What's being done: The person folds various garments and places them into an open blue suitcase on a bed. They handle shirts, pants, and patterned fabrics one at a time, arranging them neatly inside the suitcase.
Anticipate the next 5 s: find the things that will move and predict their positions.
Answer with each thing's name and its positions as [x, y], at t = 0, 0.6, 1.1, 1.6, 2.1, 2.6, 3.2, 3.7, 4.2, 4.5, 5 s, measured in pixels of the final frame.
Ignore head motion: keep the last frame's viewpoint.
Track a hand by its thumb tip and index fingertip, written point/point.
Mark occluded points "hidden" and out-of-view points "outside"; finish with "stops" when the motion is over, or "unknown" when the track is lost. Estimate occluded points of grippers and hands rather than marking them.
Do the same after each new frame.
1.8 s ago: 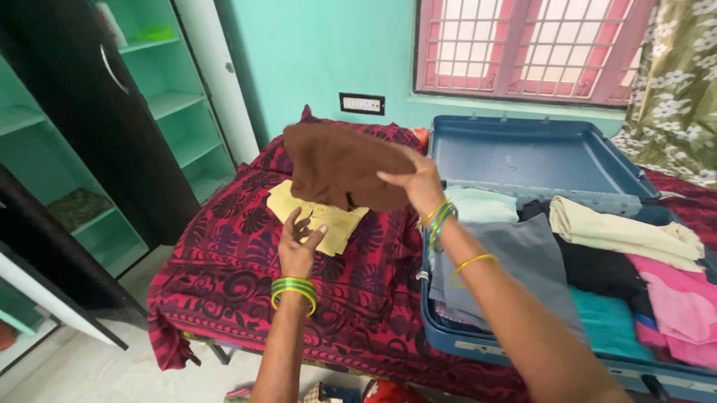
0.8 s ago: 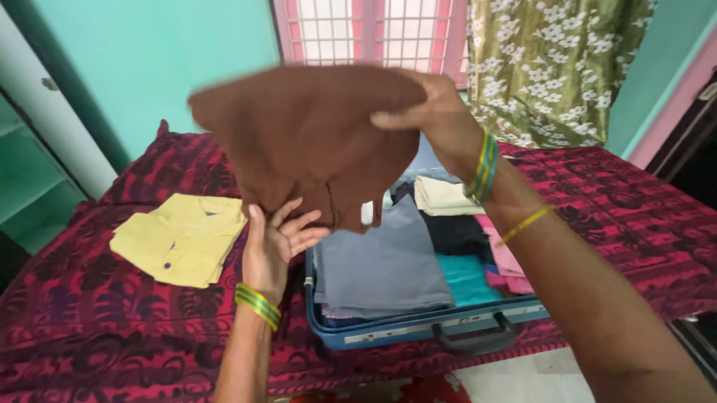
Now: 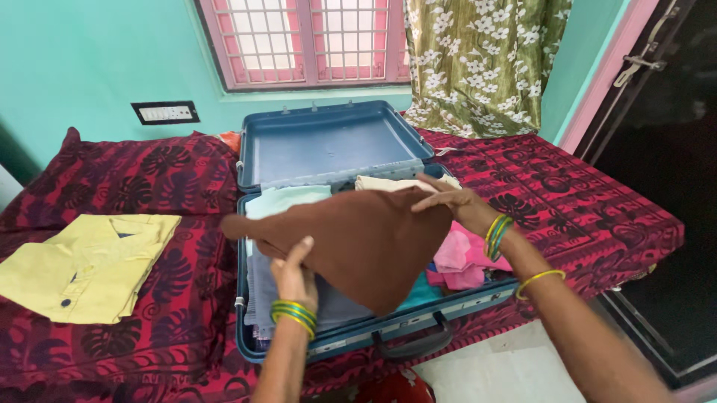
brown folded garment: [353, 241] [350, 263] [351, 239] [355, 257] [354, 262] [359, 269] [357, 273] [367, 270] [369, 264] stops
left hand: [308, 244]/[292, 228] [279, 234]/[267, 228] [286, 273]/[268, 263] [303, 285]/[293, 269] [327, 264]/[313, 234] [322, 292]/[310, 252] [325, 336]/[323, 263] [294, 344]/[315, 273] [274, 319]/[263, 275] [136, 297]/[98, 288] [82, 305]/[60, 309]
right hand: [443, 213]/[414, 204] [425, 269]/[421, 240] [439, 200]/[432, 177] [411, 302]/[387, 247] [423, 284]/[382, 263] [438, 293]/[399, 276] [426, 305]/[413, 296] [440, 304]/[418, 295] [417, 284]/[409, 275] [343, 281]/[330, 275] [147, 323]/[119, 288]

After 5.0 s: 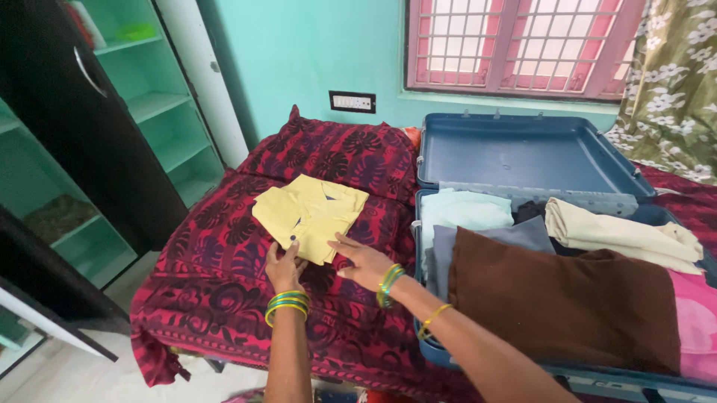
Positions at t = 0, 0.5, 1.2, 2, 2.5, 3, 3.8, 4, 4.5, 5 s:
yellow folded shirt: [310, 217] [314, 215] [330, 251] [324, 280] [412, 234] [503, 192] [488, 202] [484, 202] [493, 207] [480, 208]
left hand: [294, 244]/[278, 242] [305, 239]/[293, 228] [335, 294]/[313, 276] [308, 329]/[288, 298] [390, 277]/[366, 238] [455, 205]/[448, 171] [445, 198]/[436, 180] [472, 195]/[465, 171] [493, 203]/[477, 185] [488, 209]/[475, 192]
right hand: [341, 276]/[329, 241] [331, 282]/[328, 245] [368, 249]/[360, 242] [362, 271]/[364, 244] [451, 231]/[451, 206] [536, 207]/[549, 187] [527, 218]/[554, 199] [519, 220]/[523, 204] [509, 231]/[512, 225] [496, 201]/[506, 183]

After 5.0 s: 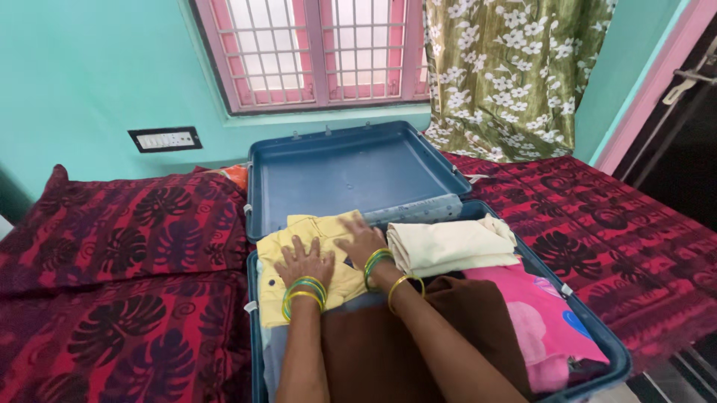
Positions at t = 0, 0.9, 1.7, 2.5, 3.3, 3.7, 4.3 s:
yellow folded shirt: [319, 262] [325, 271] [319, 276] [326, 283] [322, 285] [322, 282] [325, 277]
left hand: [331, 255]/[314, 238] [289, 258]/[285, 256] [298, 261]/[286, 233] [313, 259]/[308, 257] [314, 263]/[303, 263] [315, 273]/[305, 260] [307, 294]/[298, 276]
right hand: [337, 243]/[343, 219] [358, 246]/[355, 245] [327, 264]/[326, 262] [329, 260]/[327, 257] [325, 263]/[320, 260] [338, 288]/[331, 286] [351, 320]/[347, 286]

